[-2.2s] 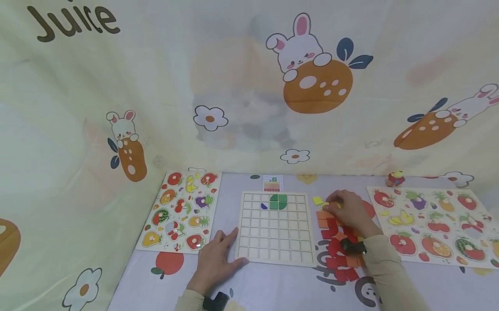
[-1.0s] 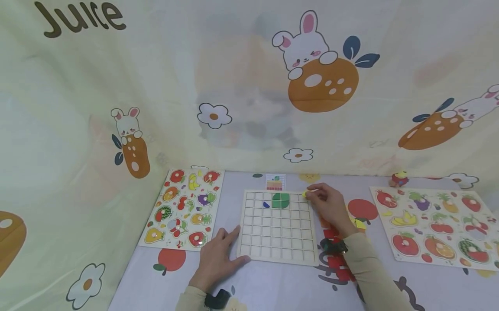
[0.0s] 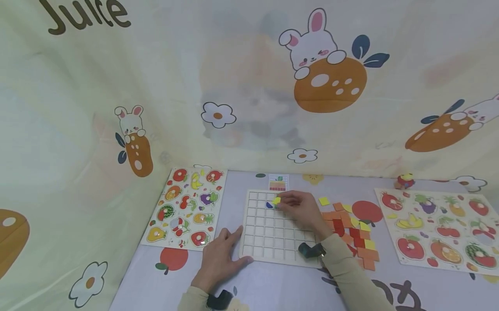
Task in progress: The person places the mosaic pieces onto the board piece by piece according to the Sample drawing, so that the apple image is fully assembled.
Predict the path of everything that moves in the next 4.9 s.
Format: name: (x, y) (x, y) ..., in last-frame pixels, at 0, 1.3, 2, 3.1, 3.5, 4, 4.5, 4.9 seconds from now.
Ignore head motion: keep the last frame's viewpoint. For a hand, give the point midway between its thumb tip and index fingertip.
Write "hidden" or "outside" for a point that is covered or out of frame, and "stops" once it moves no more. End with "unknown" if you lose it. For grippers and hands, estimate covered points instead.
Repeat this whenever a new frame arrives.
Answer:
yellow square tile: (277, 201) (251, 212) stops
yellow square tile: (324, 200) (324, 200) (324, 200) (323, 200) (323, 200) (321, 197) (314, 196) (278, 203)
right hand: (285, 200) (260, 211) (259, 209) (318, 193) (329, 200) (327, 195) (320, 194) (287, 203)

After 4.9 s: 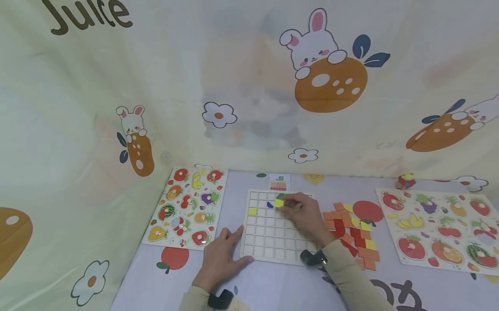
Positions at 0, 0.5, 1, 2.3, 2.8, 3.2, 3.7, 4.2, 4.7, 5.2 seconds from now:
yellow square tile: (278, 203) (261, 211) stops
yellow square tile: (348, 207) (348, 207) (348, 207) hidden (348, 206) (352, 206) (341, 197) (315, 196) (304, 199) (291, 204)
right hand: (287, 203) (269, 211) (268, 210) (325, 196) (348, 206) (351, 206) (338, 195) (320, 193) (307, 196) (295, 202)

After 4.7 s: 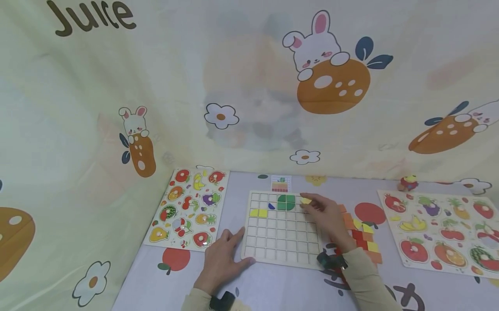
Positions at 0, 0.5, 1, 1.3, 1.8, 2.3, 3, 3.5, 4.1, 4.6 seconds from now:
yellow square tile: (306, 200) (292, 206) (276, 214) (274, 214) stops
right hand: (309, 197) (296, 203) (281, 214) (279, 215) (278, 214) (278, 213) (278, 214) (331, 205) (361, 221) (359, 224)

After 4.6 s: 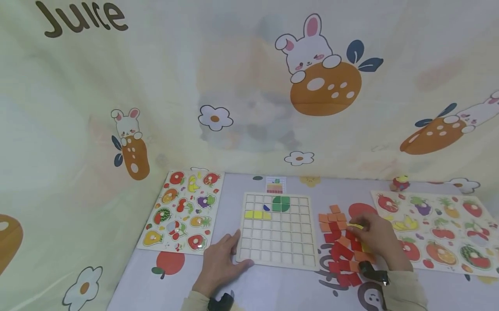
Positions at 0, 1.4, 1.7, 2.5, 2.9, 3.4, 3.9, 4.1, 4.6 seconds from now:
yellow square tile: (356, 226) (295, 210) (282, 213) (277, 215) stops
right hand: (353, 224) (302, 207) (289, 212) (284, 214) (285, 215) (303, 211) (367, 240) (368, 246) (369, 246)

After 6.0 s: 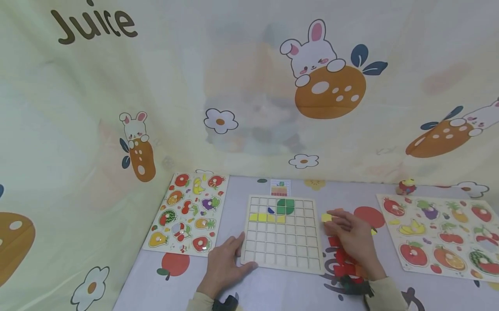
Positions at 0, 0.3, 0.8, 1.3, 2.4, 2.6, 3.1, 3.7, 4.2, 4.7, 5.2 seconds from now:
yellow square tile: (327, 218) (300, 217) (292, 220) stops
yellow square tile: (373, 232) (373, 232) (373, 232) (373, 232) (370, 231) (370, 232) (340, 216) (304, 215) (300, 219) stops
right hand: (332, 214) (308, 214) (299, 218) (298, 217) (374, 230) (374, 230) (344, 213) (310, 214) (304, 218) (305, 218) (339, 208)

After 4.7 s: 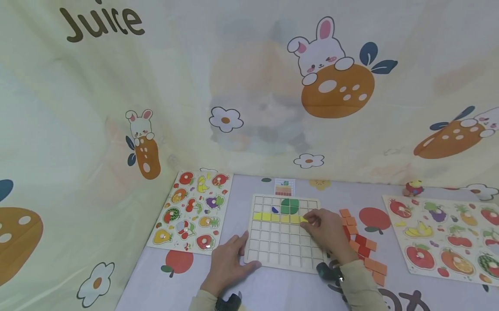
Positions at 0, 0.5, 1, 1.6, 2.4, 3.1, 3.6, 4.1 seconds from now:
orange square tile: (345, 213) (345, 212) (342, 214) (331, 212) (306, 229) stops
right hand: (309, 219) (344, 209) (347, 212) (335, 206) (312, 225) (314, 223) (350, 220) (353, 220)

